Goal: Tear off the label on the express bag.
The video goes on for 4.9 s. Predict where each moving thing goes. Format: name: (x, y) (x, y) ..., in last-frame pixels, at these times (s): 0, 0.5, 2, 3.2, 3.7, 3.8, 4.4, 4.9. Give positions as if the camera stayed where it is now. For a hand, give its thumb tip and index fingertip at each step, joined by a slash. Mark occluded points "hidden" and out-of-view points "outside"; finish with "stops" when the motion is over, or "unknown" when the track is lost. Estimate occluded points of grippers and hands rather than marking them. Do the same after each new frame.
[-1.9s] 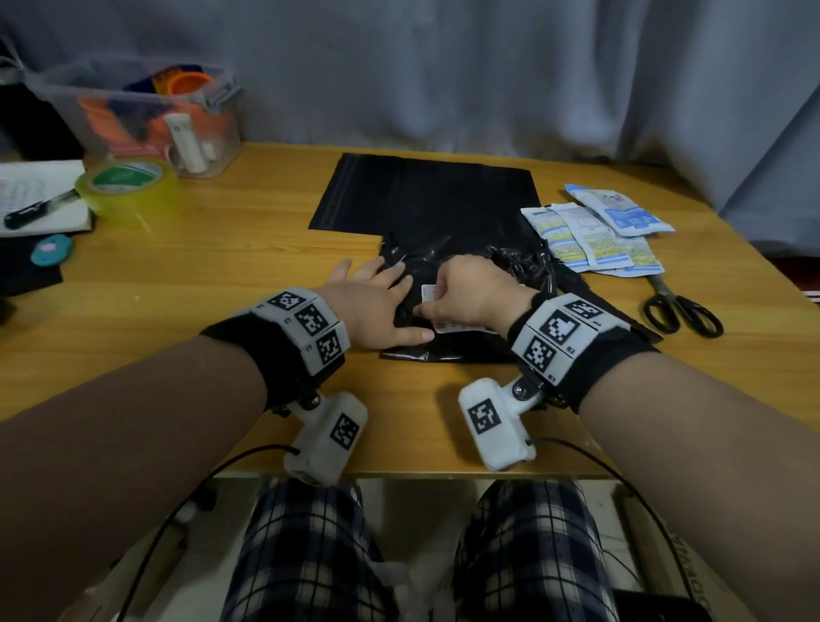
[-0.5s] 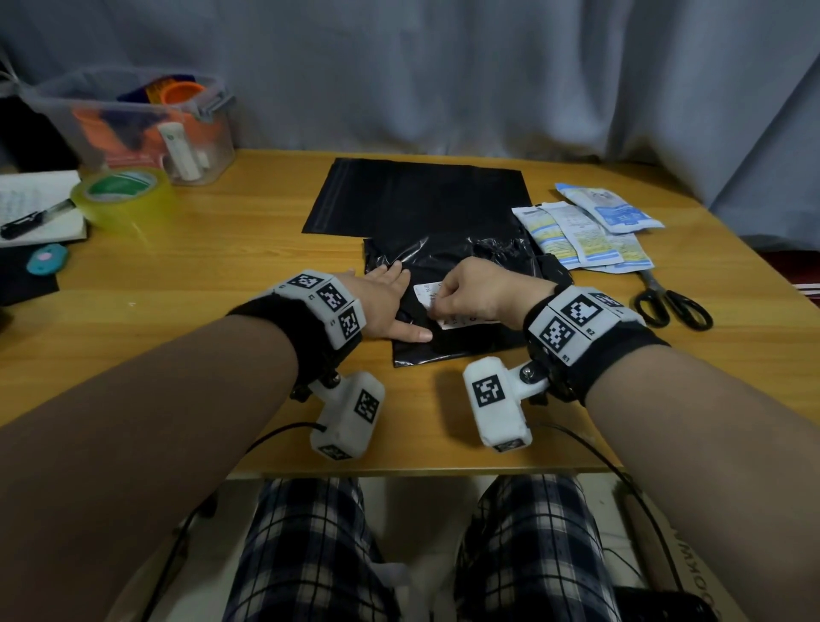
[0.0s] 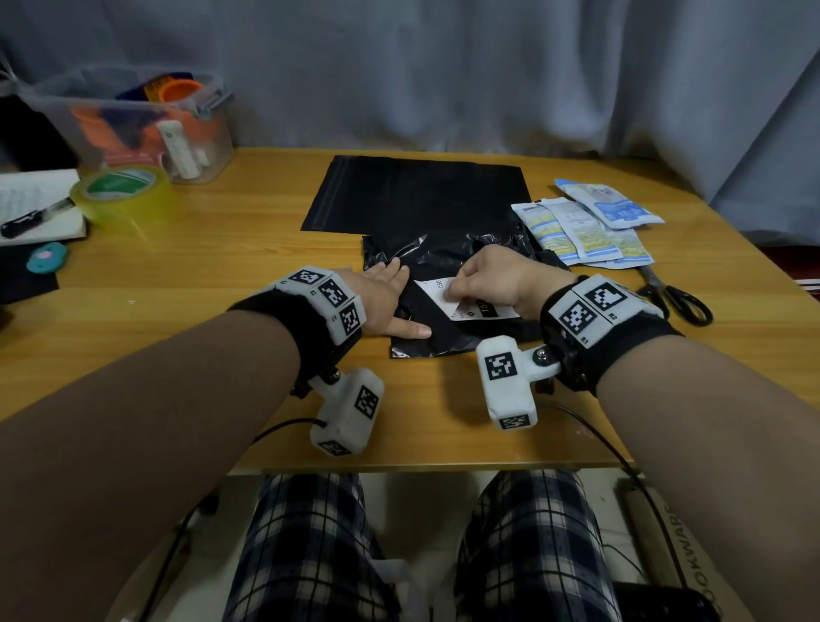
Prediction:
white shipping label: (464, 303) (460, 309) (460, 301) (449, 288) (453, 287) (454, 285) (461, 278) (464, 275)
crumpled old black express bag: (455, 289) (449, 294) (451, 292) (448, 281) (446, 282) (446, 281) (442, 279) (439, 282)
left hand: (428, 333)/(404, 266) (430, 330)/(403, 265) (436, 318)/(423, 267) (430, 317)/(410, 259) (428, 316)/(407, 260) (429, 316)/(407, 259) (428, 313)/(404, 259) (430, 314)/(408, 252)
right hand: (443, 294)/(450, 300) (406, 280)/(425, 296) (445, 271)/(435, 278) (443, 286)/(456, 284) (454, 279)/(463, 276) (457, 275)/(467, 274) (473, 260)/(480, 269) (476, 257)/(468, 237)

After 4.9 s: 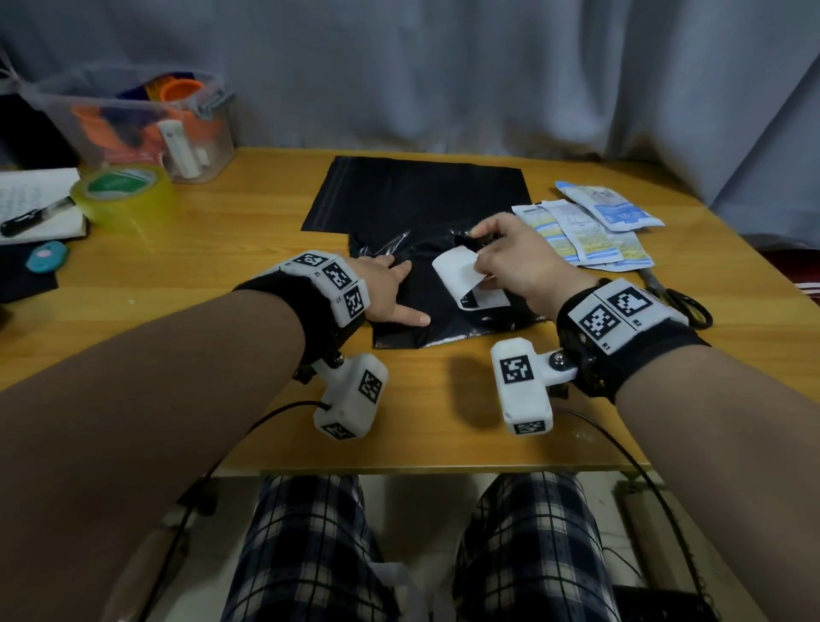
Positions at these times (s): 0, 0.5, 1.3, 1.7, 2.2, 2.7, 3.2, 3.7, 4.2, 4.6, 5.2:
white shipping label: (465, 277) (454, 276) (463, 276) (471, 274) (474, 270) (464, 265) (471, 267) (484, 262) (469, 274) (470, 278) (484, 275)
crumpled old black express bag: (439, 285) (431, 290) (432, 286) (433, 285) (432, 286) (425, 282) (429, 279) (429, 277) (431, 296) (427, 297) (424, 290)
left hand: (431, 316)/(409, 254) (440, 298)/(418, 270) (438, 303)/(408, 257) (437, 304)/(407, 257) (443, 290)/(413, 244) (464, 326)/(427, 267) (455, 329)/(420, 268) (452, 332)/(421, 268) (458, 312)/(436, 263) (458, 324)/(431, 272) (452, 329)/(429, 264)
right hand: (477, 260)/(469, 239) (430, 255)/(437, 255) (462, 262)/(480, 259) (473, 257)/(488, 254) (479, 256)/(489, 261) (461, 247)/(467, 256) (481, 246)/(494, 253) (501, 238)/(512, 246) (469, 246)/(461, 247) (474, 249)/(468, 244) (507, 247)/(495, 239)

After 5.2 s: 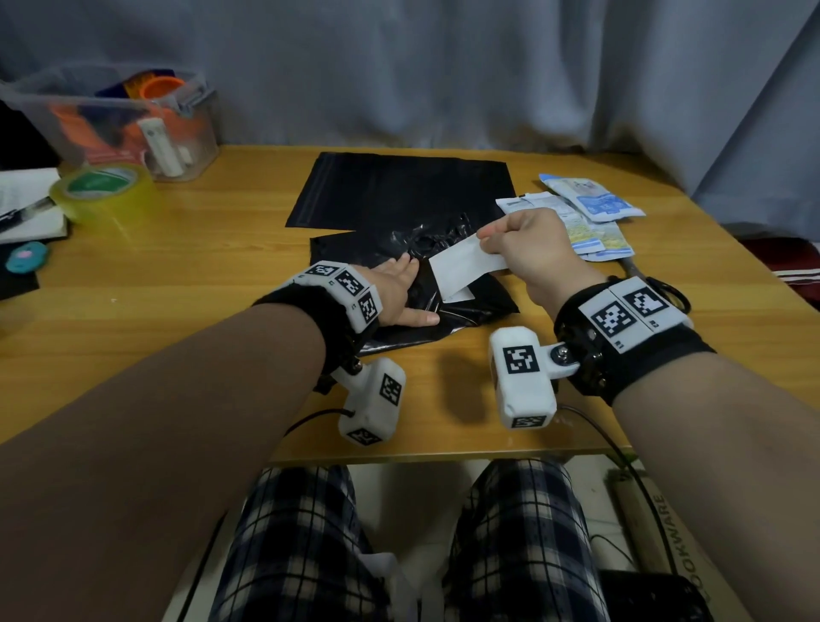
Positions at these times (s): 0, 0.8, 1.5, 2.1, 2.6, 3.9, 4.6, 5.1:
white shipping label: (465, 265) (486, 261) (455, 261) (456, 260) (467, 260) (479, 260) (486, 270) (578, 265)
crumpled old black express bag: (407, 282) (409, 281) (391, 280) (379, 277) (376, 276) (375, 276) (376, 275) (381, 272)
right hand: (487, 238)/(475, 230) (513, 235)/(504, 227) (460, 221)/(465, 242) (475, 227)/(480, 220) (494, 226)/(500, 215) (505, 228)/(531, 216) (519, 243)/(545, 237) (591, 210)/(601, 186)

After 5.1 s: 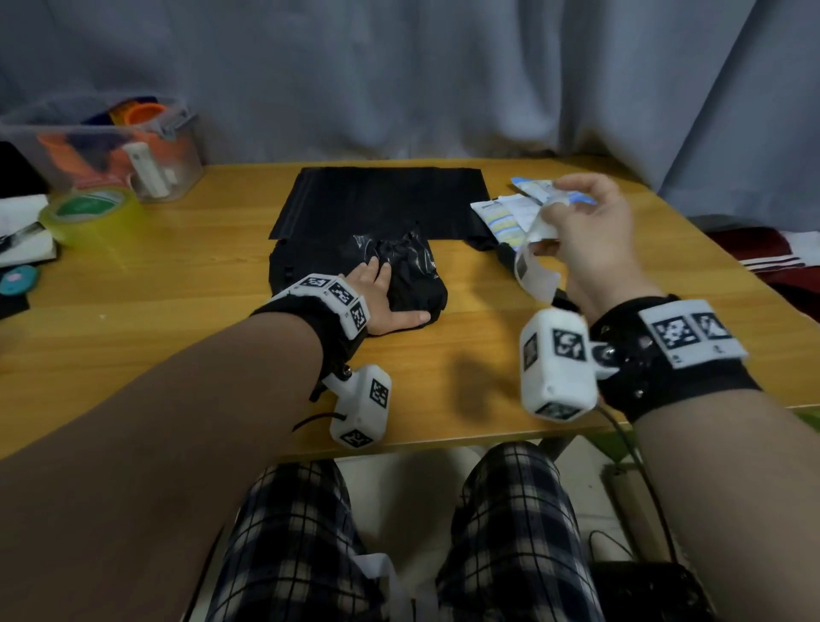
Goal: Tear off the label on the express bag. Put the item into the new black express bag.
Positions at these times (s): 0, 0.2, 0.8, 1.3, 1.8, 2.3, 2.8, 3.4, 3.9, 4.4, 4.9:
white shipping label: (536, 257) (499, 239) (453, 218) (483, 231) (594, 382) (599, 416) (590, 408) (602, 431) stops
crumpled old black express bag: (359, 276) (360, 276) (373, 298) (373, 298) (373, 298) (373, 298) (373, 298) (373, 298) (365, 283) (411, 165) (502, 119)
left hand: (427, 315)/(385, 260) (426, 314)/(394, 238) (473, 216)/(446, 199) (484, 189)/(462, 215) (577, 348)/(537, 358) (573, 383)/(590, 389) (526, 371)/(562, 397) (421, 269)/(448, 271) (338, 255)/(336, 227) (353, 177)/(343, 166) (424, 209)/(415, 188)
right hand: (548, 207)/(555, 184) (515, 209)/(510, 188) (474, 170)/(483, 190) (507, 193)/(525, 195) (596, 330)/(617, 329) (602, 385)/(634, 375) (623, 381)/(655, 363) (501, 258)/(512, 256) (388, 272)/(439, 229) (461, 169)/(459, 133) (504, 130)/(511, 109)

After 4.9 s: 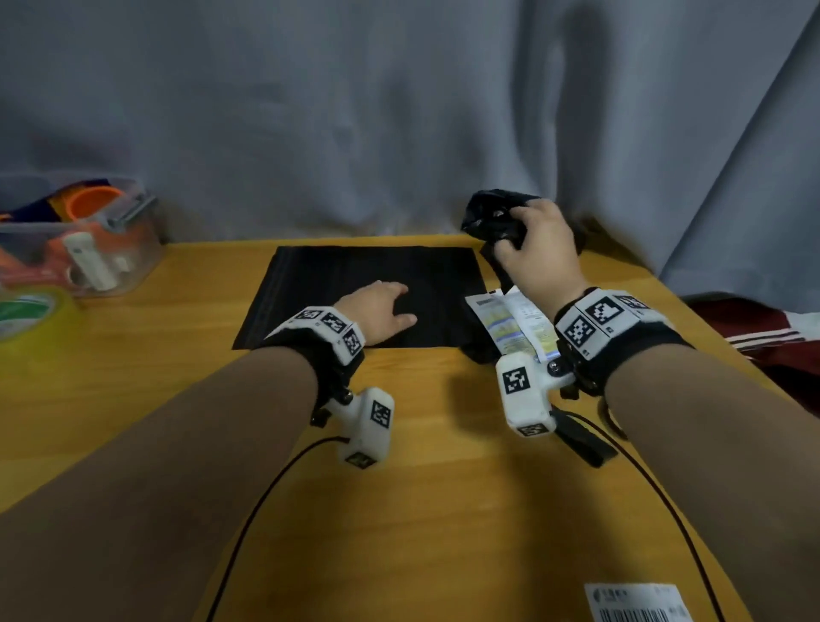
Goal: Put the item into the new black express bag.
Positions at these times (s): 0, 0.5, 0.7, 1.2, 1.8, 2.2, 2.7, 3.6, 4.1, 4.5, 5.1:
crumpled old black express bag: (502, 218) (512, 254) (491, 260) stops
smooth new black express bag: (363, 292) (286, 316) (318, 372) (334, 362) (326, 337) stops
bunch of blue and white packets: (515, 323) (515, 323) (515, 323) (515, 323) (515, 323) (540, 323) (542, 327) (535, 333) (533, 324) (597, 311) (492, 369)
left hand: (415, 315)/(404, 284) (369, 318)/(332, 331) (367, 323)/(353, 322) (346, 447)/(338, 375) (461, 342)/(438, 323) (510, 322)/(500, 327) (505, 324)/(499, 327) (505, 313)/(486, 317) (525, 331)/(517, 314) (532, 314)/(500, 310) (476, 404)/(437, 320)
right hand: (506, 235)/(513, 210) (447, 289)/(449, 269) (417, 296)/(415, 273) (392, 428)/(388, 384) (547, 306)/(554, 289) (568, 299)/(566, 298) (601, 294)/(601, 278) (544, 305)/(584, 305) (530, 310)/(539, 308) (596, 292)/(607, 276) (488, 410)/(491, 342)

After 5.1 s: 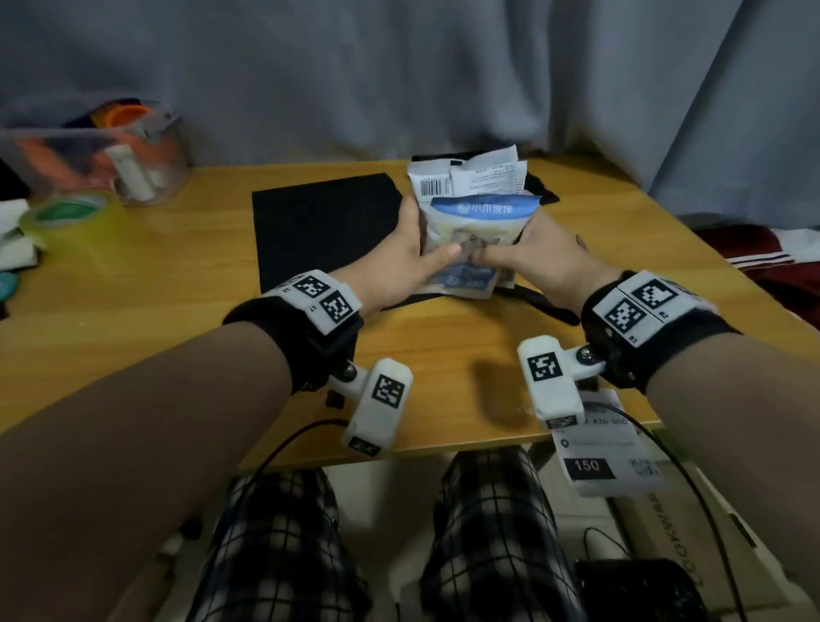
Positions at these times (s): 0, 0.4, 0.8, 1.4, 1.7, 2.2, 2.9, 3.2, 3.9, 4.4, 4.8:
smooth new black express bag: (333, 239) (333, 239) (346, 233) (355, 243) (352, 245) (356, 244) (403, 236) (386, 224) (385, 211) (386, 255) (382, 252)
bunch of blue and white packets: (471, 226) (482, 222) (483, 212) (478, 156) (445, 185) (444, 185) (387, 43) (360, 123) (357, 176) (373, 250) (377, 254)
left hand: (456, 249)/(426, 188) (479, 226)/(438, 174) (431, 222)/(421, 214) (362, 300)/(348, 268) (359, 296)/(346, 271) (354, 285)/(347, 279) (346, 197)/(350, 168) (350, 159)/(364, 116) (302, 193)/(338, 124) (318, 239)/(324, 186) (295, 243)/(282, 258)
right hand: (467, 259)/(473, 211) (461, 252)/(463, 211) (471, 224)/(476, 192) (464, 159)/(490, 137) (433, 175)/(455, 160) (434, 180)/(457, 161) (387, 107)/(412, 31) (376, 174)/(375, 110) (406, 204)/(381, 165) (399, 237)/(419, 176) (447, 262)/(447, 254)

